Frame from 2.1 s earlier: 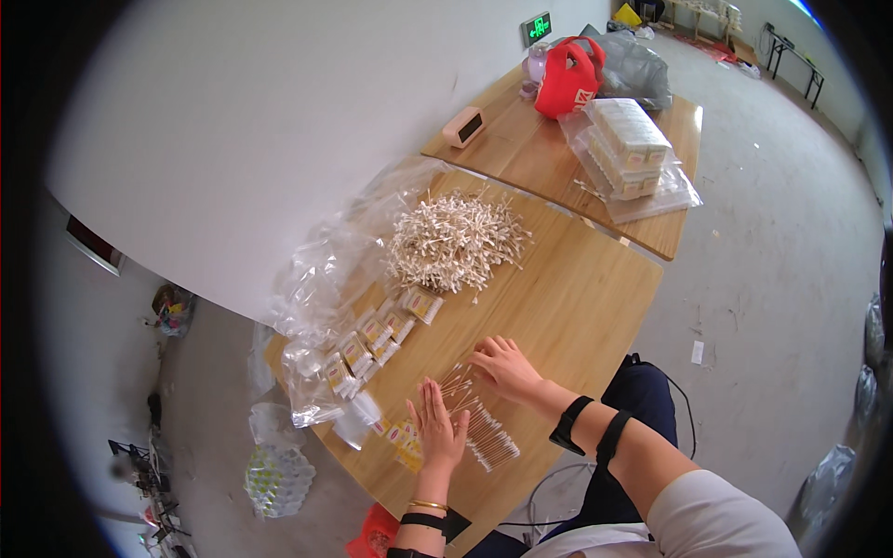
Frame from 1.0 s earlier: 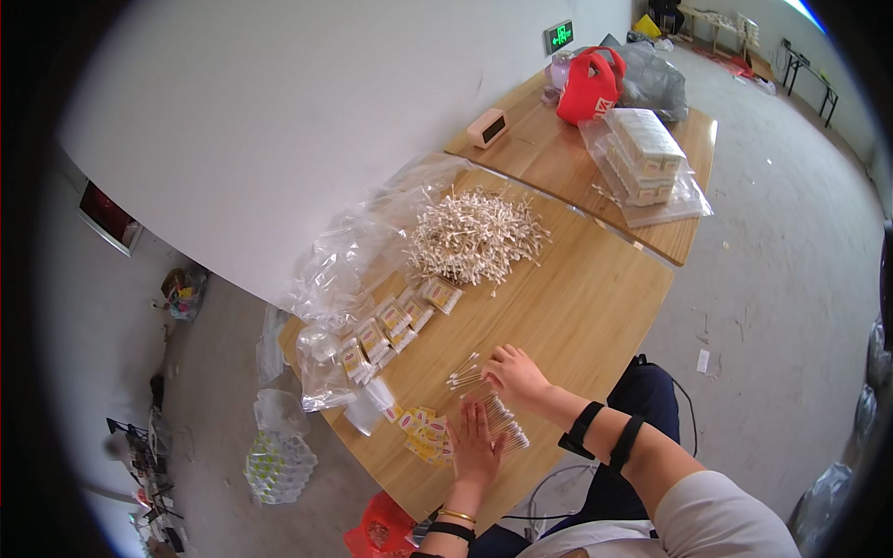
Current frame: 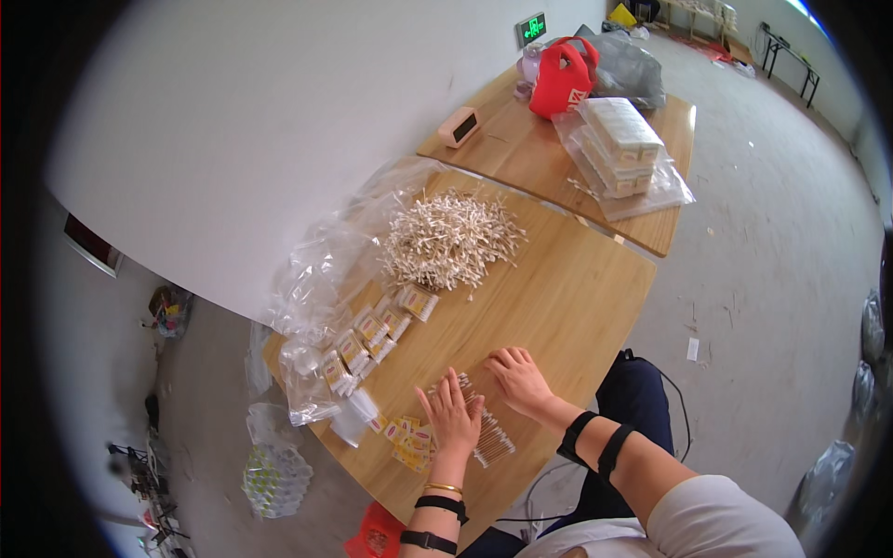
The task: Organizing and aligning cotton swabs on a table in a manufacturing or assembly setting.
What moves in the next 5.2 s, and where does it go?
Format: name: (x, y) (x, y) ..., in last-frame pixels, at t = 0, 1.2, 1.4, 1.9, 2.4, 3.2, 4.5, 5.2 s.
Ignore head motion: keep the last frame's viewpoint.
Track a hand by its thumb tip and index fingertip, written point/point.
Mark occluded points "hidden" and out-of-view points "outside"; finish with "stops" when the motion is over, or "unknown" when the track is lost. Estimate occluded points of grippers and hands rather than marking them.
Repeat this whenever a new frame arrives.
bunch of cotton swabs: (465, 392) (467, 396) (462, 403) (462, 403) (462, 403) (462, 403) (475, 408) (498, 401)
bunch of cotton swabs: hidden hidden hidden hidden (480, 287) (482, 332) (462, 374) (479, 366)
left hand: (482, 396)/(448, 369) (491, 412)/(452, 386) (473, 430)/(437, 407) (479, 461)/(454, 440) (482, 463)/(458, 444) (484, 462)/(459, 443) (481, 388)/(441, 367) (493, 373)/(458, 356)
right hand: (497, 378)/(487, 364) (507, 371)/(499, 357) (506, 374)/(498, 358) (485, 330)/(475, 310) (489, 316)/(486, 302) (494, 340)/(494, 326) (474, 358)/(472, 354) (483, 341)/(479, 337)

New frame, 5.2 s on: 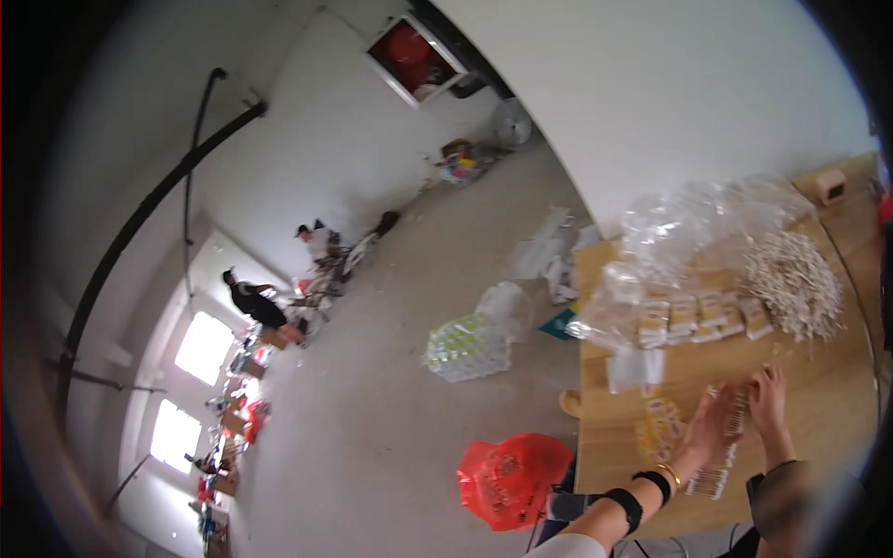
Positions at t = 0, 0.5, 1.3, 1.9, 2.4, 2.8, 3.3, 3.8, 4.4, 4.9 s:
bunch of cotton swabs: (726, 446) (718, 441) stops
bunch of cotton swabs: (737, 406) (730, 395) (715, 405) (725, 399) (723, 404) (721, 403) stops
left hand: (743, 421)/(729, 385) (739, 419)/(726, 379) (720, 425)/(713, 383) unknown
right hand: (753, 388)/(754, 383) (781, 363)/(780, 349) (750, 368)/(750, 368) (736, 382)/(734, 375) (743, 383)/(738, 364) (738, 363)/(733, 343) (727, 372)/(725, 368) (759, 354)/(758, 349) (797, 354)/(800, 352) (731, 381)/(731, 378)

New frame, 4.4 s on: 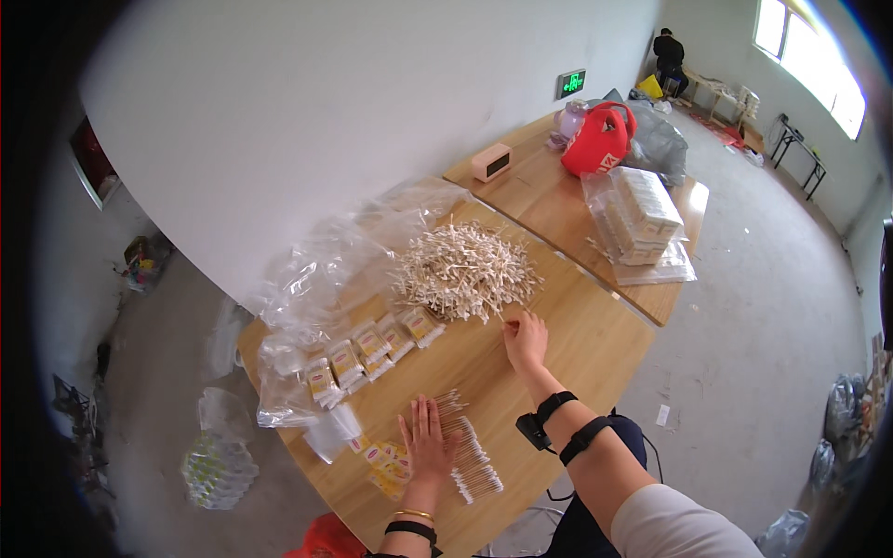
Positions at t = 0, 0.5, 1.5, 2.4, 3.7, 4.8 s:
left hand: (461, 431)/(428, 401) (439, 431)/(405, 399) (474, 427)/(435, 396) (448, 495)/(433, 470) (502, 497)/(471, 471) (498, 495)/(470, 470)
right hand: (508, 326)/(511, 323) (447, 388)/(445, 385) (505, 390)/(506, 363) (518, 430)/(510, 415) (500, 470)/(485, 458) (497, 475)/(488, 450)

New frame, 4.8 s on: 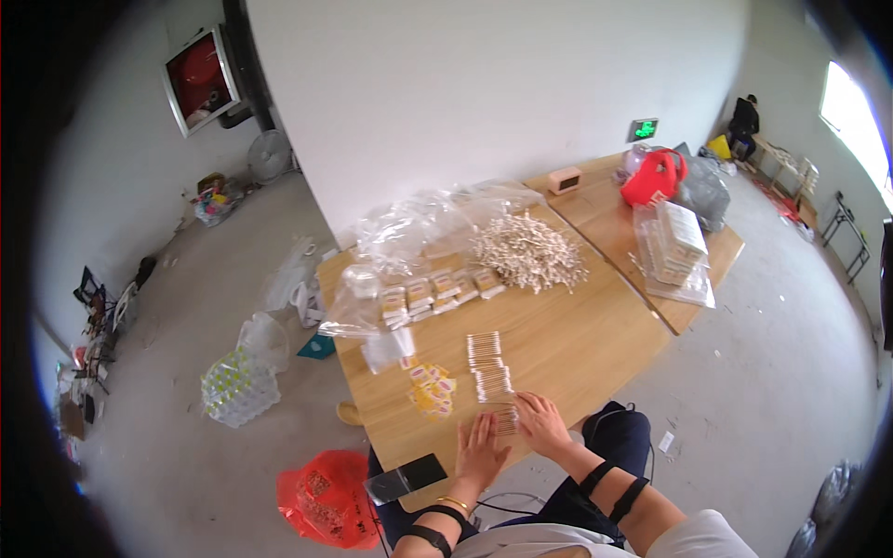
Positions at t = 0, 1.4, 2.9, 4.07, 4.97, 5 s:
bunch of cotton swabs: (498, 418) hidden (498, 427) (504, 429) (430, 464) (429, 465)
yellow and white label card: hidden hidden (448, 384) (493, 422) (423, 468) (422, 469)

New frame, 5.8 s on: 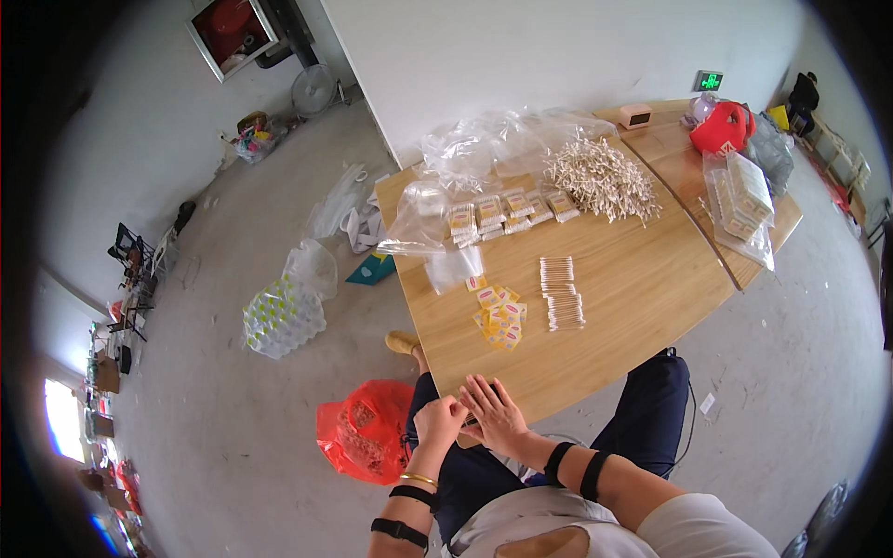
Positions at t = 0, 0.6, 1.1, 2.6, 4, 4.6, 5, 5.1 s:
bunch of cotton swabs: (472, 405) (459, 411) (455, 415) (455, 415) hidden hidden hidden hidden
bunch of cotton swabs: (565, 311) (565, 311) (565, 311) (555, 319) (556, 343) (514, 378) (485, 401) (486, 404)
left hand: (462, 406)/(454, 410) (428, 401)/(436, 415) (419, 403)/(426, 412) (568, 372)/(555, 334) (566, 355)/(533, 325) (466, 397)/(440, 390) (432, 399)/(428, 407) (432, 394)/(430, 408)
right hand: (462, 429)/(464, 388) (470, 434)/(474, 384) (503, 382)/(509, 343) (554, 321)/(552, 312) (569, 355)/(571, 325) (524, 410)/(520, 371) (498, 423)/(492, 383) (497, 425)/(493, 384)

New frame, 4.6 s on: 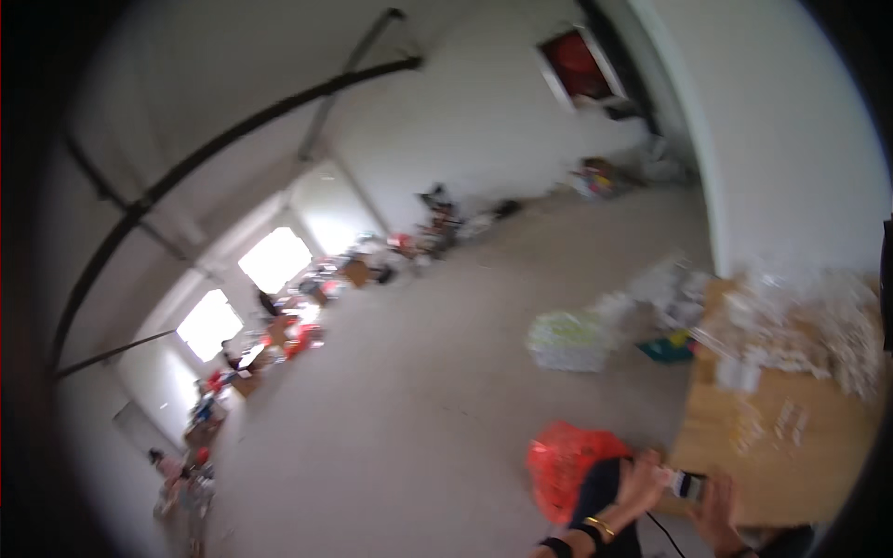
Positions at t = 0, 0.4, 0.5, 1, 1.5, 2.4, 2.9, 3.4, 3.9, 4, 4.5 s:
bunch of cotton swabs: (717, 481) (688, 484) (687, 486) (684, 484) (677, 481) (678, 480) (667, 483) hidden hidden hidden hidden
bunch of cotton swabs: (791, 424) (791, 424) (791, 424) (791, 424) (791, 424) (791, 424) (791, 424) (791, 424) (787, 421) (786, 419) (779, 453)
left hand: (678, 474)/(665, 459) (655, 462)/(644, 468) (659, 458)/(645, 469) (656, 456)/(651, 473) (655, 453)/(646, 478) (660, 456)/(648, 471) (648, 455)/(642, 476) (634, 443)/(632, 452) (739, 478)/(740, 454) (750, 478)/(754, 449) (760, 480)/(769, 444)
right hand: (696, 517)/(720, 483) (678, 510)/(701, 476) (677, 510)/(701, 477) (673, 504)/(697, 473) (666, 501)/(692, 468) (688, 495)/(693, 493) (656, 506)/(686, 469) (741, 473)/(759, 449) (778, 442)/(786, 423) (779, 444)/(785, 425) (780, 465)/(787, 447)

